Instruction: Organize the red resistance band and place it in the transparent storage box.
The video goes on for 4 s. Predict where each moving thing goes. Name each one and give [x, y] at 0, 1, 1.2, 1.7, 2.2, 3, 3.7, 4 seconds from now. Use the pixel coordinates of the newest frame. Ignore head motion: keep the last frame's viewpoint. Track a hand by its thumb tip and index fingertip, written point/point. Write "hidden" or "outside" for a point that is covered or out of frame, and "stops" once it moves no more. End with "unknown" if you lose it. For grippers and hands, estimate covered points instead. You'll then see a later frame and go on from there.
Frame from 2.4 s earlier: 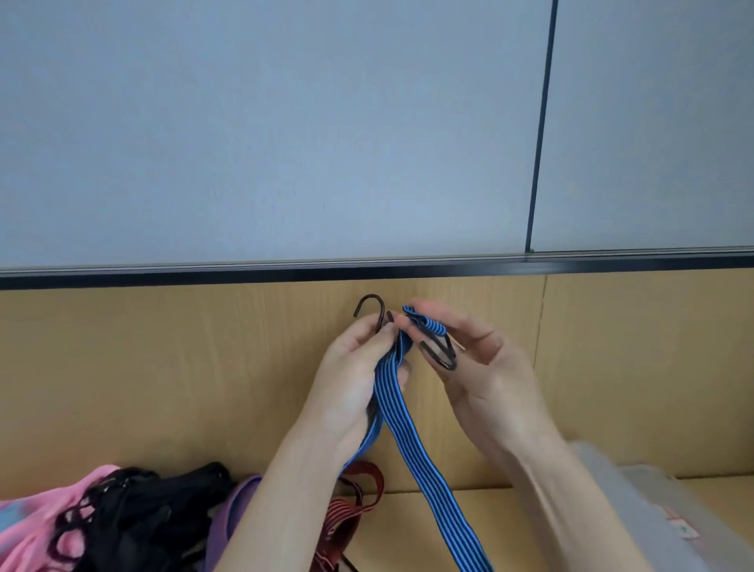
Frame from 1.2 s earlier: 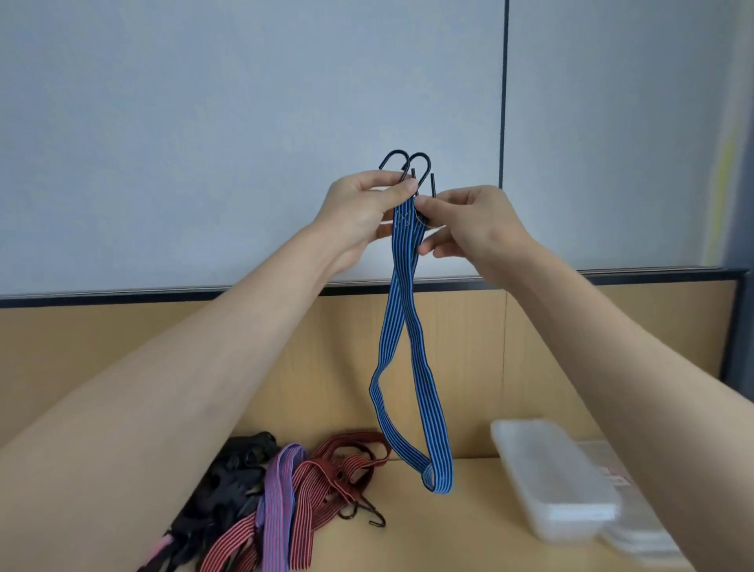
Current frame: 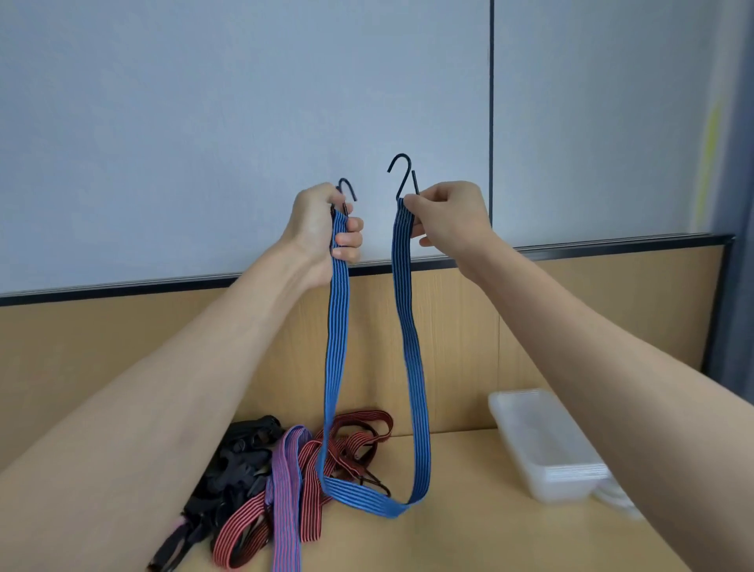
blue striped elastic band with hooks: [408, 342] [381, 355] [372, 352] [394, 354] [378, 335] [372, 318] [394, 358] [400, 389]
left hand: [343, 206]/[348, 213] [377, 170]/[362, 197] [369, 177]/[362, 199] [349, 201]/[363, 201] [351, 185]/[355, 180] [378, 194]/[392, 193] [388, 257]/[414, 243] [394, 304]/[407, 294]
right hand: [410, 198]/[411, 213] [389, 195]/[390, 211] [380, 192]/[383, 208] [396, 200]/[396, 215] [389, 196]/[389, 212] [385, 187]/[383, 204] [406, 230]/[406, 226] [415, 291]/[409, 287]

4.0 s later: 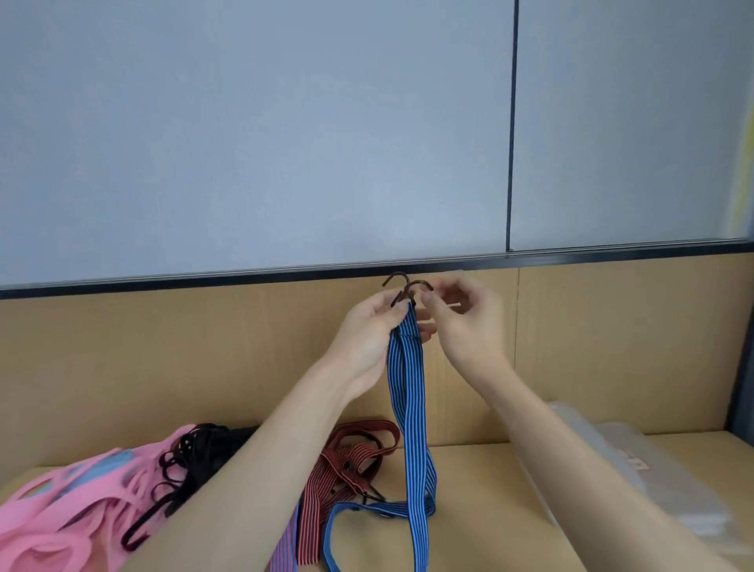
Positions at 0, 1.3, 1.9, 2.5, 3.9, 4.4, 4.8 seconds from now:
blue striped elastic band with hooks: [410, 401] [398, 443] [427, 460] [421, 476] [427, 488] [430, 478] [436, 482]
left hand: [404, 308]/[419, 298] [396, 412]/[399, 380] [394, 406]/[395, 392] [407, 428]/[417, 417] [384, 424]/[408, 406] [395, 436]/[417, 394] [401, 420]/[415, 411]
right hand: [428, 294]/[422, 290] [394, 456]/[384, 417] [419, 424]/[412, 412] [418, 434]/[414, 427] [394, 427]/[407, 437] [405, 433]/[412, 438] [413, 428]/[413, 429]

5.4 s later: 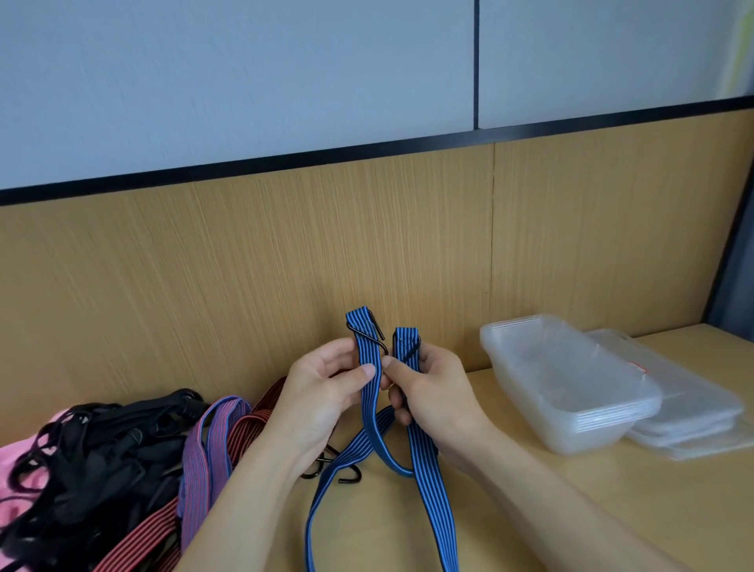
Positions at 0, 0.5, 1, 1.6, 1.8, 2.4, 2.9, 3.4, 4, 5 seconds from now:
blue striped elastic band with hooks: [410, 425] [410, 420] [405, 416] [363, 423] [347, 416] [346, 404] [382, 410] [355, 406] [371, 379] [338, 225]
left hand: [372, 370]/[383, 348] [368, 362]/[371, 342] [391, 377]/[406, 354] [383, 385]/[414, 375] [363, 367]/[394, 341] [349, 333]/[356, 334] [396, 343]/[398, 326] [377, 347]/[391, 325] [388, 340]/[404, 346] [342, 215]/[372, 227]
right hand: [386, 358]/[383, 369] [411, 335]/[403, 332] [401, 335]/[404, 330] [407, 348]/[379, 320] [407, 371]/[373, 341] [389, 351]/[387, 339] [391, 351]/[400, 344] [391, 357]/[379, 333] [396, 302]/[391, 299] [355, 189]/[364, 166]

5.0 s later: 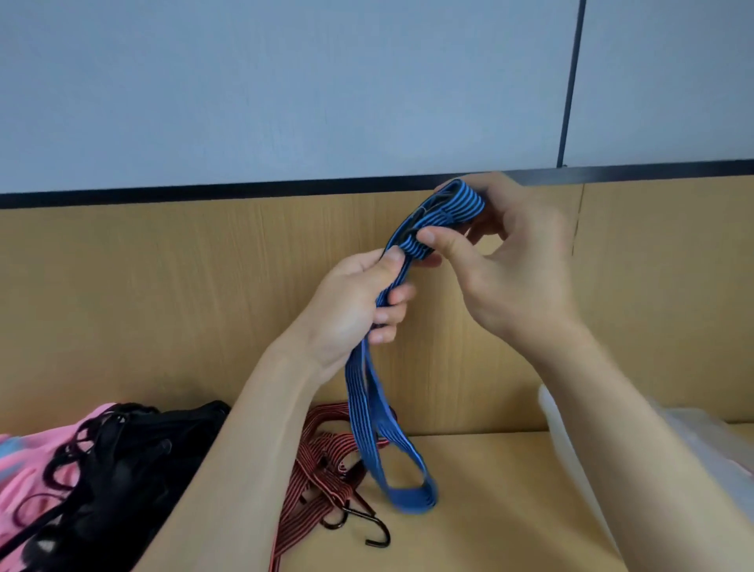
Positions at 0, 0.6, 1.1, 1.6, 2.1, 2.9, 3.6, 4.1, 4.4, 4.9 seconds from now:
blue striped elastic band with hooks: [401, 259] [403, 243] [367, 271] [395, 286] [398, 281] [402, 256] [412, 232] [367, 253] [346, 272] [395, 282]
left hand: [405, 249]/[439, 267] [399, 225]/[411, 274] [406, 239]/[412, 244] [436, 311]/[422, 253] [431, 320]/[434, 286] [384, 246]/[421, 275] [396, 218]/[423, 275] [426, 251]/[415, 249] [383, 260]/[378, 248] [421, 319]/[425, 293]
right hand: [424, 224]/[437, 199] [426, 231]/[436, 201] [378, 291]/[376, 242] [394, 242]/[392, 246] [410, 274]/[391, 243] [404, 272]/[422, 226] [403, 236]/[438, 199] [387, 267]/[381, 227] [378, 282]/[351, 228] [419, 271]/[405, 218]

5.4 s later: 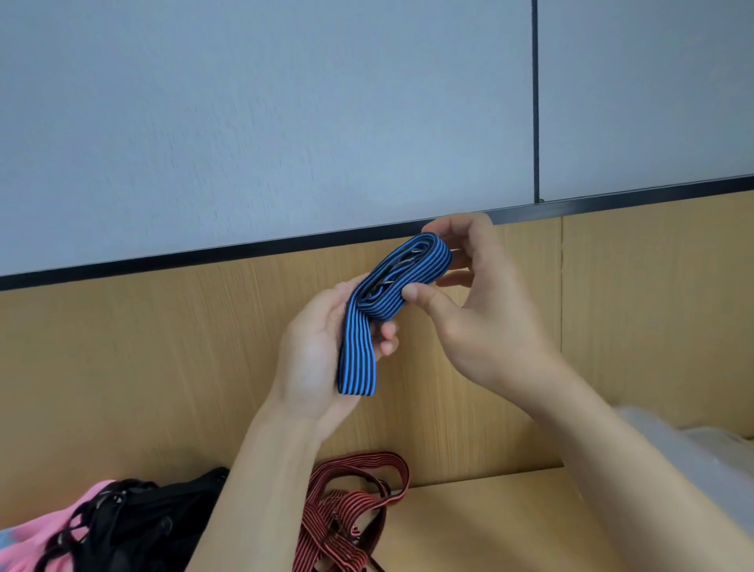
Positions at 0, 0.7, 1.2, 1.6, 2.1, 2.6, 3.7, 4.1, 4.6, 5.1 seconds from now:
blue striped elastic band with hooks: [386, 289] [382, 290] [347, 300] [409, 259] [510, 320] [582, 387] [566, 416] [529, 451] [516, 503] [518, 540]
transparent plastic storage box: [672, 466] [672, 466] [672, 466] [672, 466] [672, 466] [672, 466] outside outside outside outside
left hand: [363, 291]/[409, 279] [353, 276]/[401, 264] [321, 283]/[356, 276] [379, 282]/[389, 266] [476, 333]/[463, 299] [538, 392]/[540, 344] outside/[615, 561] [469, 499]/[467, 475] [494, 526]/[474, 482] [485, 523]/[494, 518]
right hand: [407, 284]/[423, 235] [387, 301]/[402, 256] [346, 340]/[365, 275] [415, 264]/[431, 217] [521, 342]/[547, 307] [555, 414]/[615, 390] [552, 438]/[593, 412] [525, 471]/[563, 440] [518, 528]/[548, 488] [517, 547]/[522, 524]

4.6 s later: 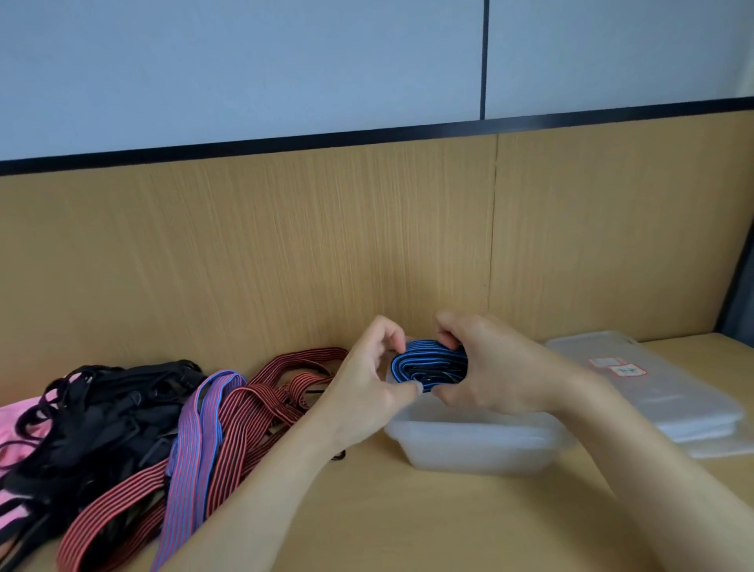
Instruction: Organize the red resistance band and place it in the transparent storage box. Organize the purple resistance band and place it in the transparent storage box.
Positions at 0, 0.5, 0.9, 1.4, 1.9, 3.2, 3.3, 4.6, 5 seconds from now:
blue striped elastic band with hooks: [429, 363] [430, 392] [435, 392] [423, 372] stops
transparent plastic storage box: [477, 427] [470, 430] [471, 428] [454, 398] [454, 399] [460, 385] stops
purple striped elastic band: [194, 451] [194, 451] [194, 451] [194, 451] [194, 451] [194, 451] [202, 451] [291, 369] [314, 376]
red striped elastic band with hooks: [259, 407] [259, 407] [259, 407] [259, 407] [259, 407] [243, 426] [242, 425] [238, 471] [238, 471]
left hand: [414, 386]/[401, 355] [410, 390]/[415, 381] [409, 378]/[421, 381] [388, 366]/[410, 361] [385, 356]/[397, 355] [126, 517]/[147, 470] [112, 527]/[152, 473] [158, 496]/[171, 442] [198, 415]/[226, 390]
right hand: [434, 389]/[458, 355] [434, 407]/[436, 384] [454, 403]/[453, 374] [434, 387]/[458, 359] [419, 343]/[450, 352] [256, 453]/[248, 431] [249, 459]/[239, 437] [291, 358]/[287, 374] [316, 363]/[317, 387]

